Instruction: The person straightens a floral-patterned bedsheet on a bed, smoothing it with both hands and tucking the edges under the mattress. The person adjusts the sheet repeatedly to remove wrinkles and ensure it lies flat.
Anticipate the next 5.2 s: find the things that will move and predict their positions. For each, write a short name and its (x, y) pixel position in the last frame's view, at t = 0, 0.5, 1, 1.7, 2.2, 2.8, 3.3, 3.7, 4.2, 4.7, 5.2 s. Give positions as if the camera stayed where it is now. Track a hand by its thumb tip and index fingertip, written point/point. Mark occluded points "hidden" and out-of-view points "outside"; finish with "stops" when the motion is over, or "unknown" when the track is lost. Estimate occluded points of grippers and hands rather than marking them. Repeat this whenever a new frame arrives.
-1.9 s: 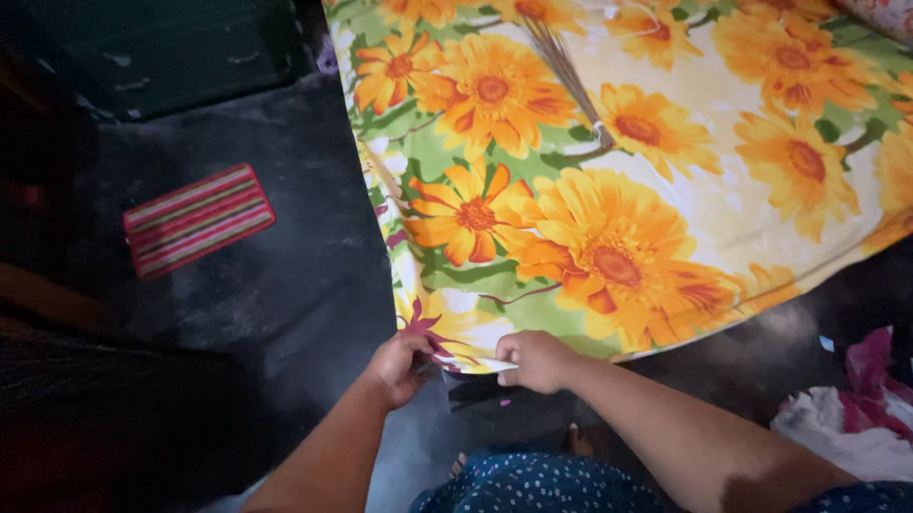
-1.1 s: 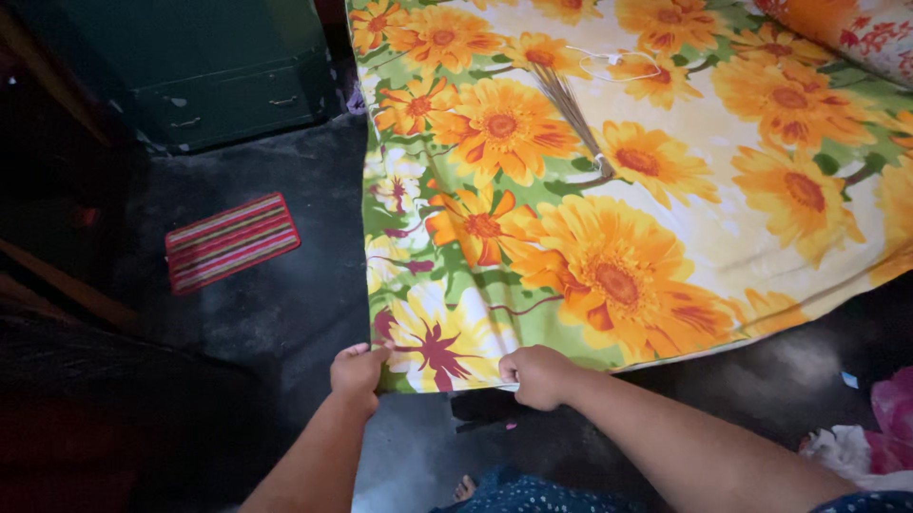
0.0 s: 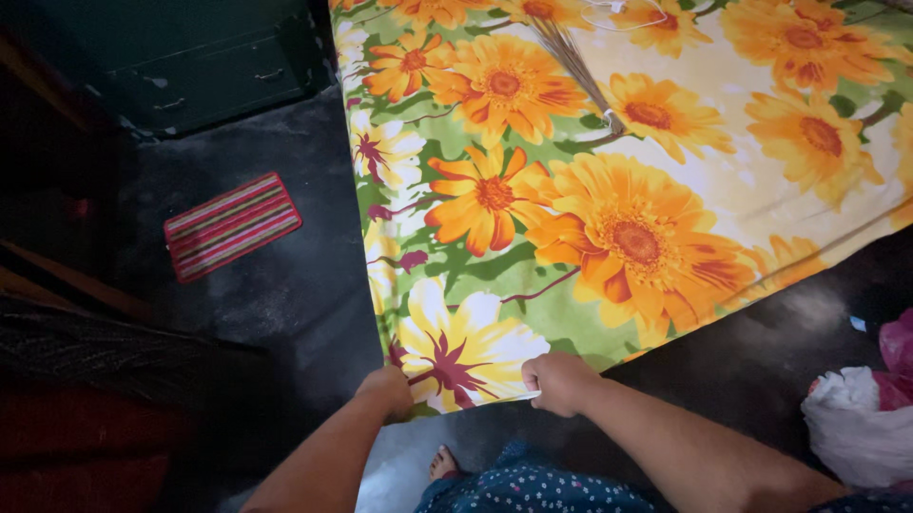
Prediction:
orange floral bedsheet: (621, 150) (596, 148) (588, 138) (571, 125) (566, 126) outside stops
left hand: (406, 405)/(396, 393) (428, 371)/(413, 364) (413, 378)/(419, 376) (393, 335)/(394, 330) (371, 267)/(373, 265) (367, 159)/(369, 158) (319, 5)/(320, 1) outside outside outside outside
right hand: (537, 405)/(539, 389) (527, 396)/(530, 378) (495, 382)/(500, 366) (488, 336)/(494, 324) (503, 345)/(504, 331) (468, 225)/(477, 224) (369, 10)/(377, 14) outside outside outside outside

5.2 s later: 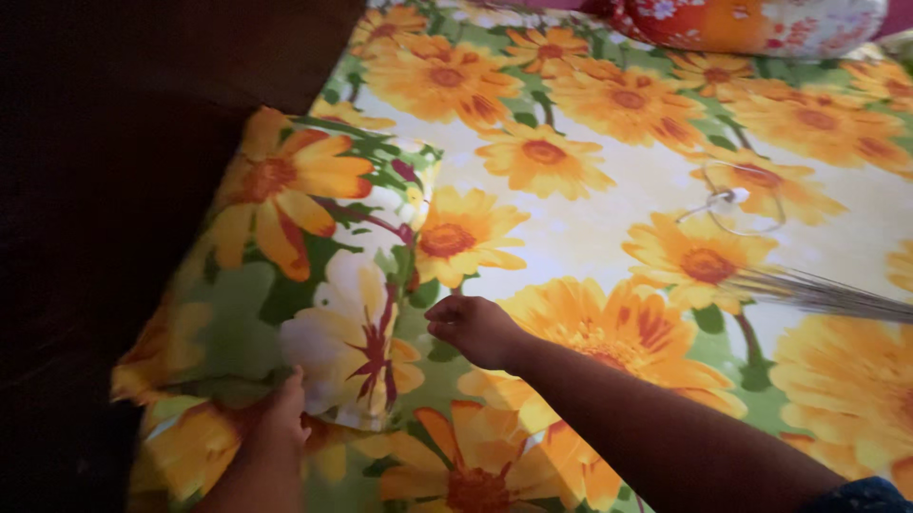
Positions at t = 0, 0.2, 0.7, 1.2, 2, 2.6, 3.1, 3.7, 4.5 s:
pillow in floral pillowcase: (292, 271) (291, 264) (296, 210) (509, 242) (651, 266) (686, 276) (707, 280) (676, 290) (684, 304)
left hand: (295, 363)/(292, 387) (304, 346)/(318, 364) (332, 184)/(340, 171) (535, 125)/(561, 122) (783, 213)/(779, 188) (607, 194)/(578, 156) (674, 114)/(676, 118) (617, 126)/(563, 122) (623, 106)/(616, 114)
right hand: (433, 330)/(435, 322) (452, 326)/(453, 319) (473, 294)/(469, 295) (648, 279)/(722, 247) (809, 294)/(863, 273) (887, 296)/outside outside outside (657, 292)/(661, 285)

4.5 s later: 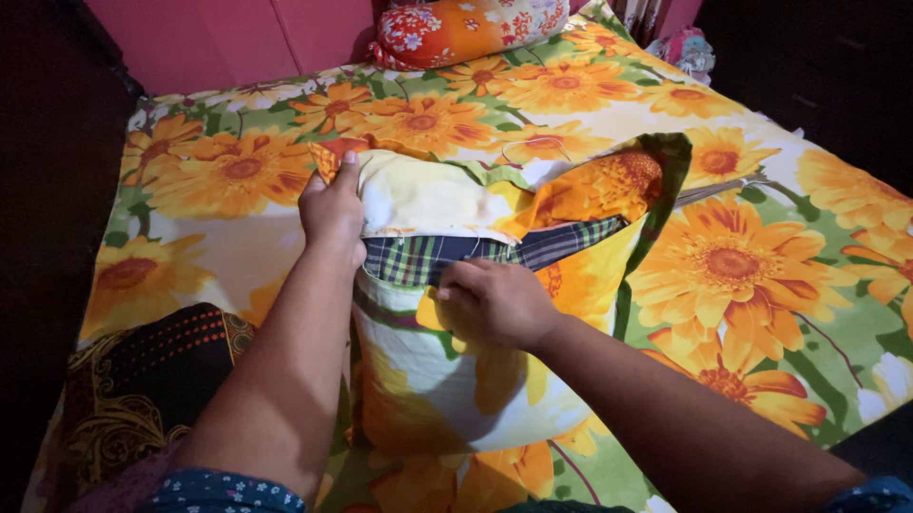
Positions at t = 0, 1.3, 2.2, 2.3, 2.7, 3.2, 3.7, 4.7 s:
pillow in floral pillowcase: (485, 292) (487, 282) (489, 302) (489, 303) (488, 296) (589, 250) (640, 290) (606, 283)
left hand: (350, 152)/(355, 158) (360, 160)/(372, 160) (477, 267)/(461, 216) (463, 255)/(467, 240) (424, 240)/(431, 227) (585, 158)/(604, 135) (576, 170)/(593, 157) (565, 181)/(559, 185)
right hand: (452, 297)/(452, 288) (467, 274)/(467, 263) (495, 254)/(496, 249) (506, 246)/(504, 240) (569, 210)/(568, 198) (804, 112)/(793, 119) (731, 292)/(724, 283) (641, 336)/(633, 315)

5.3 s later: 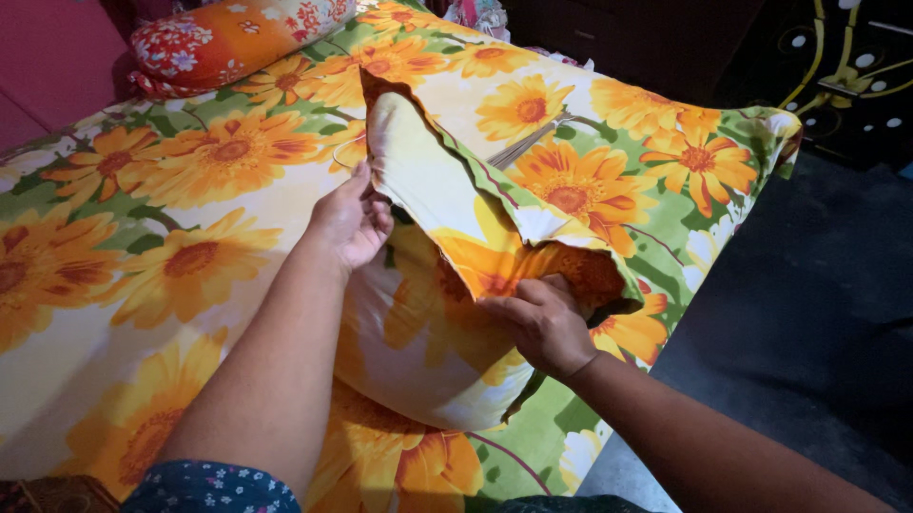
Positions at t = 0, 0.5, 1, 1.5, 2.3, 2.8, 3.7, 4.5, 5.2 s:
pillow in floral pillowcase: (456, 278) (457, 282) (452, 288) (451, 286) (457, 296) (452, 297) (448, 301) (393, 404) (416, 394)
left hand: (366, 170)/(371, 182) (360, 178)/(370, 173) (362, 177)/(370, 192) (310, 207)/(330, 208) (342, 212)/(324, 216) (389, 204)/(360, 199) (434, 208)/(424, 174) (320, 403)/(321, 381) (386, 407)/(348, 417)
right hand: (504, 318)/(484, 304) (510, 318)/(487, 299) (506, 325)/(482, 310) (490, 334)/(481, 321) (516, 268)/(528, 234) (547, 197)/(553, 208) (496, 192)/(506, 194) (470, 391)/(474, 381) (533, 386)/(537, 379)

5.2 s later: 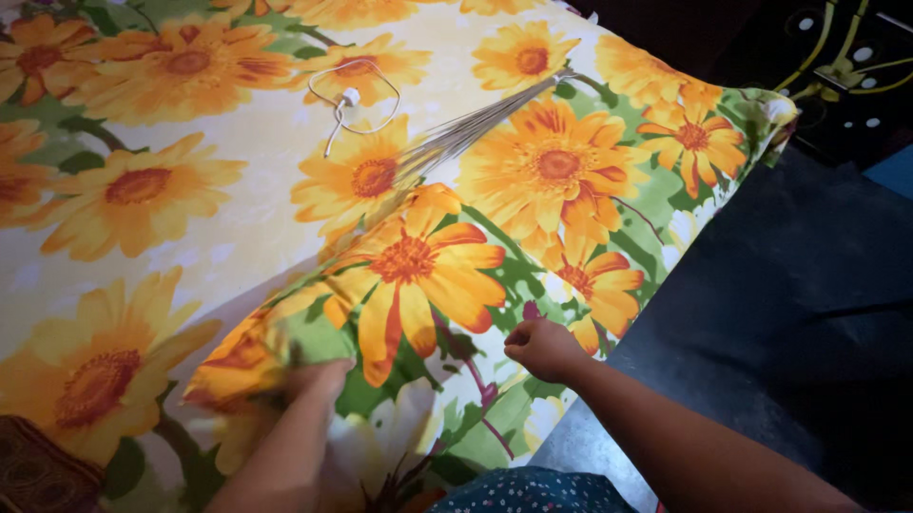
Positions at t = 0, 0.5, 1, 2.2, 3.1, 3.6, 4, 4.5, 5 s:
pillow in floral pillowcase: (385, 349) (400, 333) (423, 304) (470, 293) (510, 167) (454, 257) (444, 271) (392, 317) (387, 302)
left hand: (354, 360)/(312, 366) (346, 232)/(359, 230) (326, 196)/(341, 193) (560, 252)/(487, 141) (474, 162)/(491, 147) (337, 287)/(343, 288) (316, 317)/(325, 321) (458, 275)/(402, 251) (409, 340)/(400, 292)
right hand: (509, 354)/(513, 347) (521, 287)/(536, 302) (538, 283)/(502, 289) (430, 308)/(448, 330) (492, 246)/(497, 239) (625, 277)/(556, 297) (561, 296)/(553, 297) (416, 428)/(387, 389) (412, 472)/(384, 429)

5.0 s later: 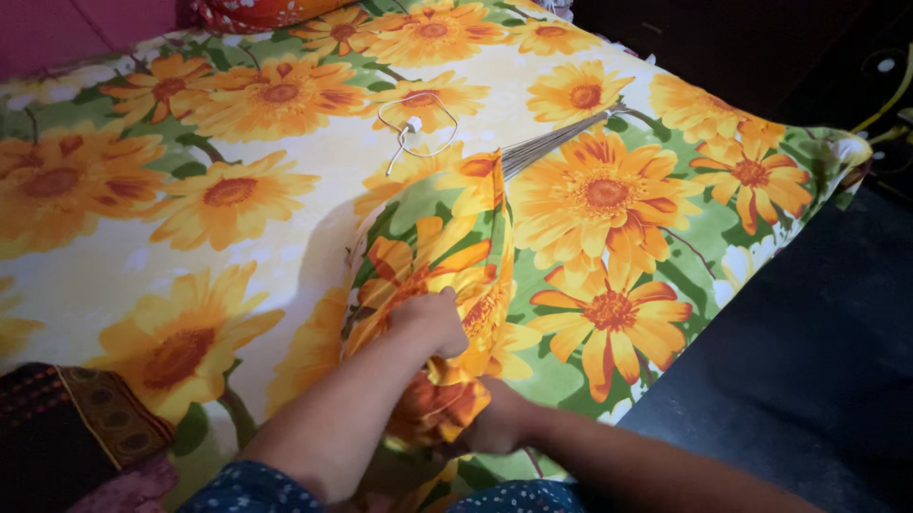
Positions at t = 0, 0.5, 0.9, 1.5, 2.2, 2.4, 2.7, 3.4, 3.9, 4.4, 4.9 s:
pillow in floral pillowcase: (431, 299) (445, 315) (447, 301) (510, 329) (509, 341) (510, 318) (492, 278) (473, 279) (461, 319) (450, 317) (440, 310)
left hand: (449, 337)/(443, 293) (480, 373)/(511, 360) (437, 301)/(464, 299) (442, 380)/(463, 351) (404, 335)/(412, 338) (409, 284)/(416, 276) (425, 218)/(436, 201) (357, 193)/(345, 196) (503, 314)/(507, 233) (454, 283)/(441, 263) (430, 276)/(419, 261)
right hand: (442, 458)/(420, 416) (507, 306)/(507, 323) (525, 267)/(519, 269) (564, 333)/(559, 336) (573, 338)/(573, 340) (576, 342)/(576, 348) (584, 360)/(590, 317) (598, 312)/(597, 303) (522, 277)/(521, 265) (580, 274)/(649, 242) (594, 251)/(586, 255)

